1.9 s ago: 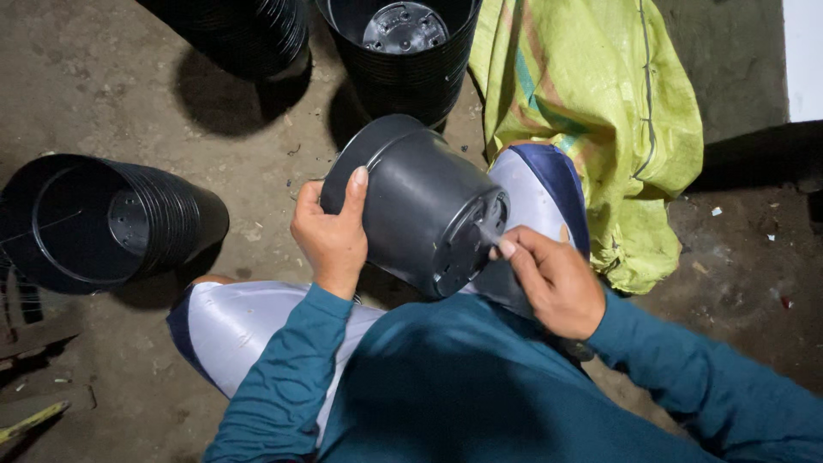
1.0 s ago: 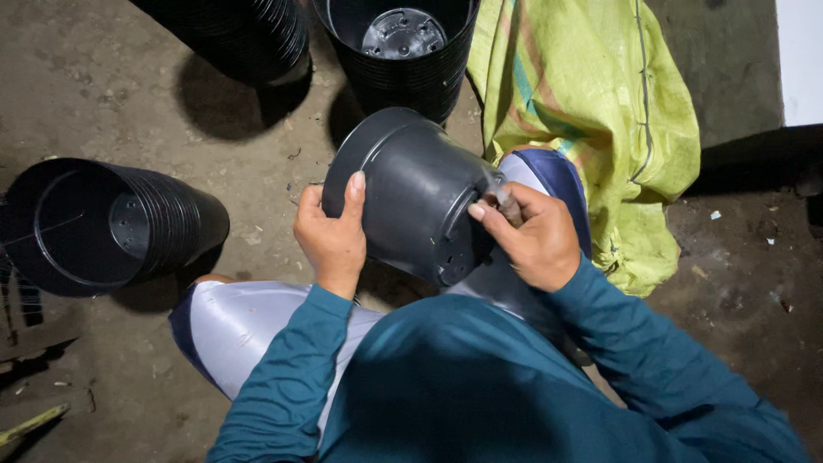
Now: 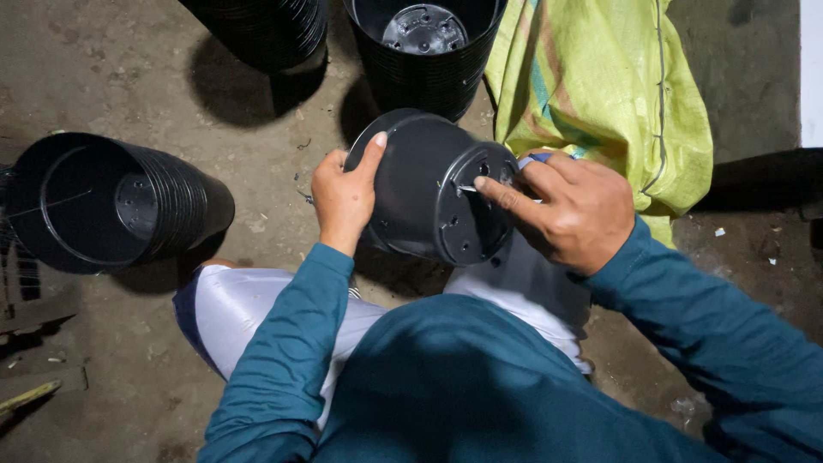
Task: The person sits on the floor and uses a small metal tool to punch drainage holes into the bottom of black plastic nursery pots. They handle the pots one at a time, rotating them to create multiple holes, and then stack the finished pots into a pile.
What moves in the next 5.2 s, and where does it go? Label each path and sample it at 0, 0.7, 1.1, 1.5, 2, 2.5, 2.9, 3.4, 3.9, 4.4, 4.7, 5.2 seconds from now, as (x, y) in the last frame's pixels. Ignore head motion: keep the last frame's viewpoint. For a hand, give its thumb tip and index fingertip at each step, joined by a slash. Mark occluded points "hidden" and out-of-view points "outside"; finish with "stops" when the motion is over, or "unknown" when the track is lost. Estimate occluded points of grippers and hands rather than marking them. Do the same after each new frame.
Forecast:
small metal blade tool: (478, 190) (489, 214) (491, 212) (558, 169) (513, 182) (510, 202) (512, 206) (540, 187) (587, 186) (587, 192) (591, 187) (586, 192)
black plastic nursery pot: (430, 186) (426, 180) (427, 185) (427, 192) (434, 196) (431, 192) (436, 182) (433, 184) (455, 41) outside outside outside
left hand: (380, 138)/(365, 176) (383, 135)/(360, 163) (381, 141)/(360, 176) (370, 145)/(359, 182) (371, 147)/(359, 186) (371, 146)/(360, 174) (373, 149)/(360, 174) (372, 151)/(357, 176) (360, 82)/(360, 86) (473, 29)/(470, 13) outside outside
right hand: (518, 205)/(477, 177) (497, 223)/(494, 231) (485, 221)/(486, 202) (535, 169)/(541, 173) (526, 194)/(524, 177) (518, 205)/(510, 212) (516, 216)/(516, 234) (523, 185)/(525, 191) (560, 187)/(557, 192) (558, 192)/(558, 194) (565, 193)/(561, 193) (560, 192)/(557, 187)

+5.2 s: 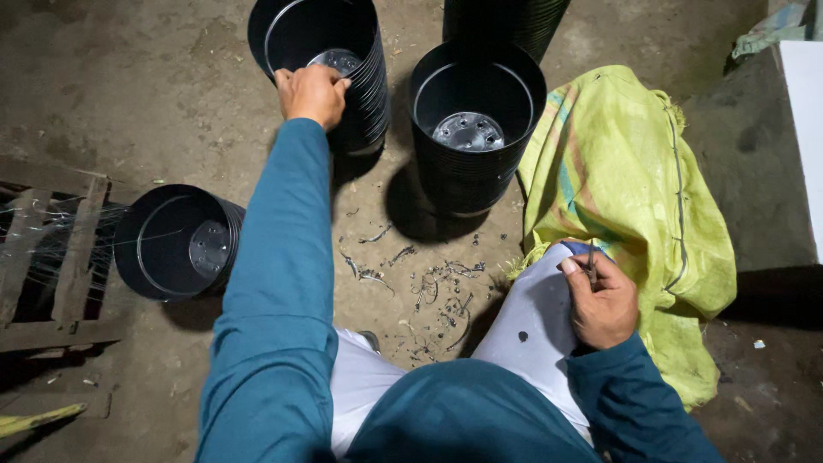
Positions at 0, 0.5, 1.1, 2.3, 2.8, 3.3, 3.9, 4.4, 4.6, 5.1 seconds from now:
small metal blade tool: (592, 268) (590, 266) (579, 261) (551, 240) (553, 273) (572, 293) (633, 232) (553, 255) (621, 235) (556, 240)
black plastic nursery pot: (318, 35) (307, 19) (398, 160) (474, 245) (490, 242) (489, 243) (483, 242) (480, 241) (478, 244) (472, 241)
left hand: (347, 82)/(338, 85) (333, 49)/(332, 49) (293, 119)/(309, 140) (406, 210)/(403, 224) (415, 224)/(405, 236) (409, 236)/(400, 246) (407, 227)/(398, 246) (411, 227)/(398, 247) (405, 224)/(399, 247) (408, 211)/(409, 231)
right hand: (567, 265)/(565, 261) (566, 263)/(565, 263) (590, 259)/(569, 253) (567, 263)/(552, 237) (559, 280)/(553, 282) (553, 287)/(554, 286) (584, 242)/(575, 255) (543, 258)/(546, 258) (578, 249)/(576, 263) (534, 244)/(545, 235)

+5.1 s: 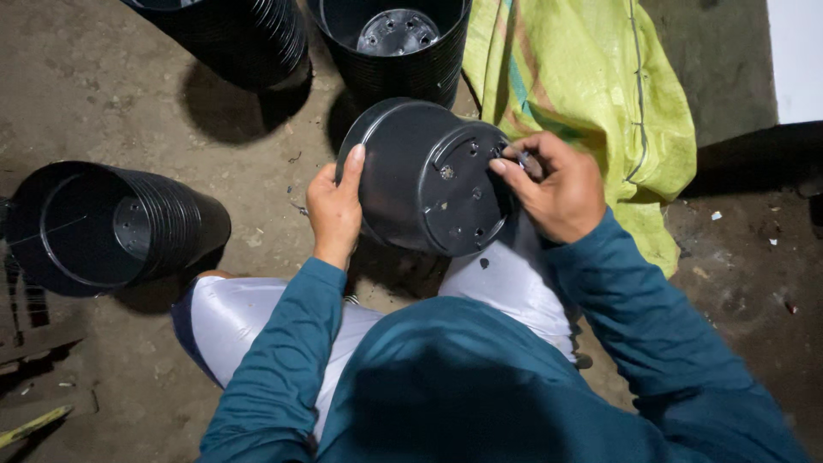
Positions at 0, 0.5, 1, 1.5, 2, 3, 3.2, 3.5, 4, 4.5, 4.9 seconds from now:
small metal blade tool: (525, 159) (563, 137) (480, 203) (479, 220) (492, 268) (510, 230) (514, 221) (488, 267) (522, 168) (522, 170) (525, 191)
black plastic nursery pot: (426, 176) (428, 176) (427, 174) (423, 165) (429, 158) (429, 154) (429, 157) (430, 161) (426, 165) (426, 162) (423, 170)
left hand: (357, 152)/(363, 176) (356, 149)/(357, 185) (357, 137)/(350, 183) (356, 137)/(346, 178) (365, 150)/(351, 170) (365, 146)/(356, 168) (359, 144)/(356, 167) (357, 147)/(359, 173) (350, 148)/(358, 177) (355, 147)/(357, 169) (350, 158)/(350, 182)
right hand: (501, 167)/(513, 155) (528, 152)/(525, 155) (510, 221)/(490, 196) (509, 247)/(490, 216) (502, 258)/(479, 277) (534, 270)/(497, 228) (521, 244)/(521, 220) (482, 274)/(479, 261) (546, 198)/(537, 169) (557, 188)/(532, 161) (539, 198)/(536, 194)

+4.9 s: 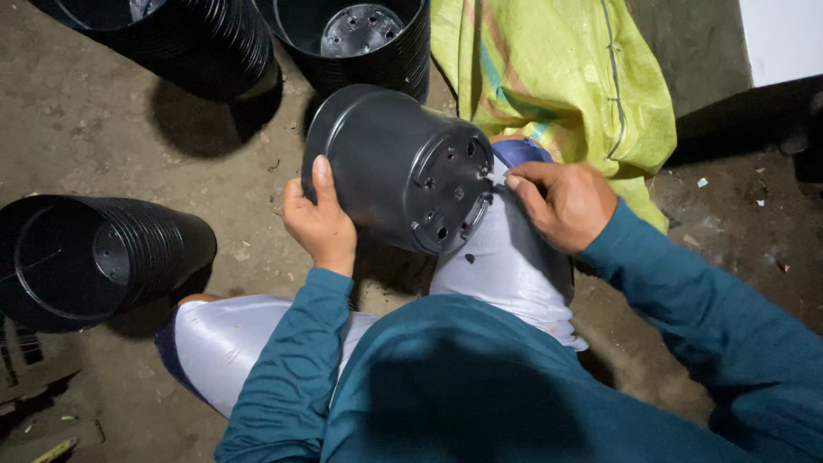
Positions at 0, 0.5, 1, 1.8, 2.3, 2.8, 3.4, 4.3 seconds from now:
small metal blade tool: (502, 179) (511, 198) (521, 154) (556, 172) (559, 169) (557, 169) (549, 169) (484, 173)
black plastic nursery pot: (397, 167) (403, 151) (408, 156) (351, 4) stops
black plastic nursery pot: hidden outside outside outside outside outside outside (326, 165)
left hand: (321, 162)/(325, 186) (342, 205)/(332, 193) (339, 202)/(336, 203) (373, 71)/(347, 70) (244, 1)/outside (203, 12)/(190, 18) outside (217, 140)/(247, 155)
right hand: (515, 184)/(513, 180) (519, 198)/(507, 209) (506, 169)/(504, 172) (536, 189)/(532, 188) (543, 183)/(540, 185) (539, 182)/(536, 183) (533, 185)/(529, 188) (492, 181)/(479, 172)

